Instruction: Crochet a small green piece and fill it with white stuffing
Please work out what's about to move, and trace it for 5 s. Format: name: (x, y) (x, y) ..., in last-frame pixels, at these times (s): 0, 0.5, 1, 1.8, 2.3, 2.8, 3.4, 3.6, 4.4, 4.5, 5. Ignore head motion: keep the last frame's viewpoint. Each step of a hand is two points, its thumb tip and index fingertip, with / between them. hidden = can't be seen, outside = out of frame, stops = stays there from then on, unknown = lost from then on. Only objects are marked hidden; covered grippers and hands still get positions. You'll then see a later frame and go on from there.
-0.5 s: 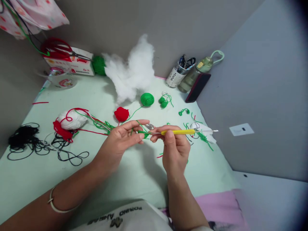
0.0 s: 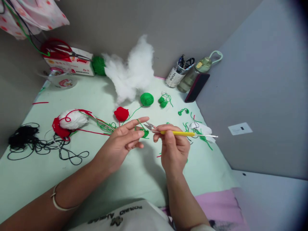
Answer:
yellow-handled crochet hook: (179, 133) (183, 133) (178, 130) (173, 137) (174, 134) (180, 132) (182, 135) (174, 137) (174, 131) (173, 131) (178, 129)
right hand: (166, 131)/(157, 131) (167, 130)/(159, 129) (167, 130)/(158, 131) (154, 134)/(148, 131) (161, 130)/(154, 130) (168, 132)/(159, 132) (168, 133)/(160, 132) (161, 131)/(153, 130) (163, 130)/(155, 129) (162, 130)/(154, 129) (169, 128)/(160, 131)

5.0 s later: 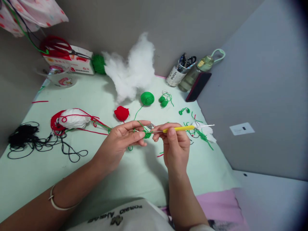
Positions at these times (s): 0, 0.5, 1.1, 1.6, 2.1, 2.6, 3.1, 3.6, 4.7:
yellow-handled crochet hook: (180, 129) (155, 156) (158, 152) (177, 129) (171, 150) (175, 134) (177, 128) (182, 137) (178, 131)
right hand: (170, 128)/(161, 130) (151, 139)/(144, 134) (153, 136)/(147, 131) (167, 127)/(159, 128) (153, 140)/(146, 134) (163, 130)/(155, 129) (169, 126)/(159, 129) (162, 132)/(155, 129) (169, 129)/(160, 130)

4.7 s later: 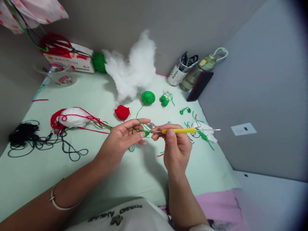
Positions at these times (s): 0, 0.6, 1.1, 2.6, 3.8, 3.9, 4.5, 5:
yellow-handled crochet hook: (180, 131) (183, 133) (181, 146) (182, 139) (172, 144) (183, 132) (180, 133) (181, 144)
right hand: (170, 129)/(160, 129) (172, 131)/(163, 131) (164, 139)/(157, 134) (167, 135)/(158, 133) (158, 135)/(152, 130) (166, 130)/(158, 128) (166, 133)/(158, 131) (165, 137)/(157, 133)

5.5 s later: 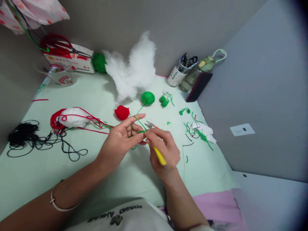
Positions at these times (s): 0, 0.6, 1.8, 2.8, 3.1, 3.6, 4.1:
yellow-handled crochet hook: (160, 156) (160, 153) (182, 135) (175, 129) (172, 146) (173, 136) (177, 131)
left hand: (148, 132)/(147, 116) (149, 132)/(150, 120) (145, 130)/(149, 121) (146, 131)/(150, 123) (147, 132)/(147, 119) stops
right hand: (150, 141)/(145, 134) (151, 138)/(145, 132) (166, 132)/(157, 130) (166, 128)/(159, 128) (154, 138)/(147, 133) (161, 130)/(153, 130) (164, 130)/(156, 129)

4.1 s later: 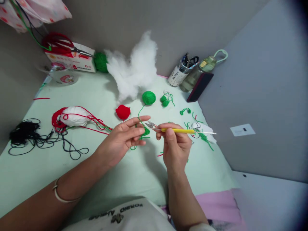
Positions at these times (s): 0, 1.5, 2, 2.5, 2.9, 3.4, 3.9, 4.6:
yellow-handled crochet hook: (179, 131) (178, 126) (156, 157) (175, 136) (177, 130) (180, 136) (179, 142) (174, 138)
right hand: (166, 129)/(158, 128) (171, 124)/(163, 128) (152, 139)/(144, 135) (157, 132)/(151, 129) (165, 129)/(158, 128) (165, 133)/(157, 131) (162, 138)/(157, 131) (156, 133)/(150, 129)

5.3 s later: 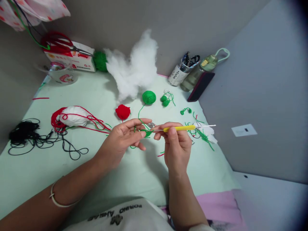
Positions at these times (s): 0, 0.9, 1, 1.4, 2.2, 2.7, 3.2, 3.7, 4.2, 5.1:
yellow-handled crochet hook: (180, 128) (160, 149) (173, 142) (178, 129) (175, 135) (181, 131) (179, 128) (181, 137) (174, 143) (159, 160)
right hand: (171, 128)/(161, 129) (154, 136)/(148, 131) (161, 133)/(154, 129) (167, 127)/(158, 128) (164, 130)/(156, 129) (168, 130)/(161, 128) (170, 126)/(162, 129) (164, 132)/(157, 130) (159, 139)/(152, 134) (149, 140)/(142, 135)

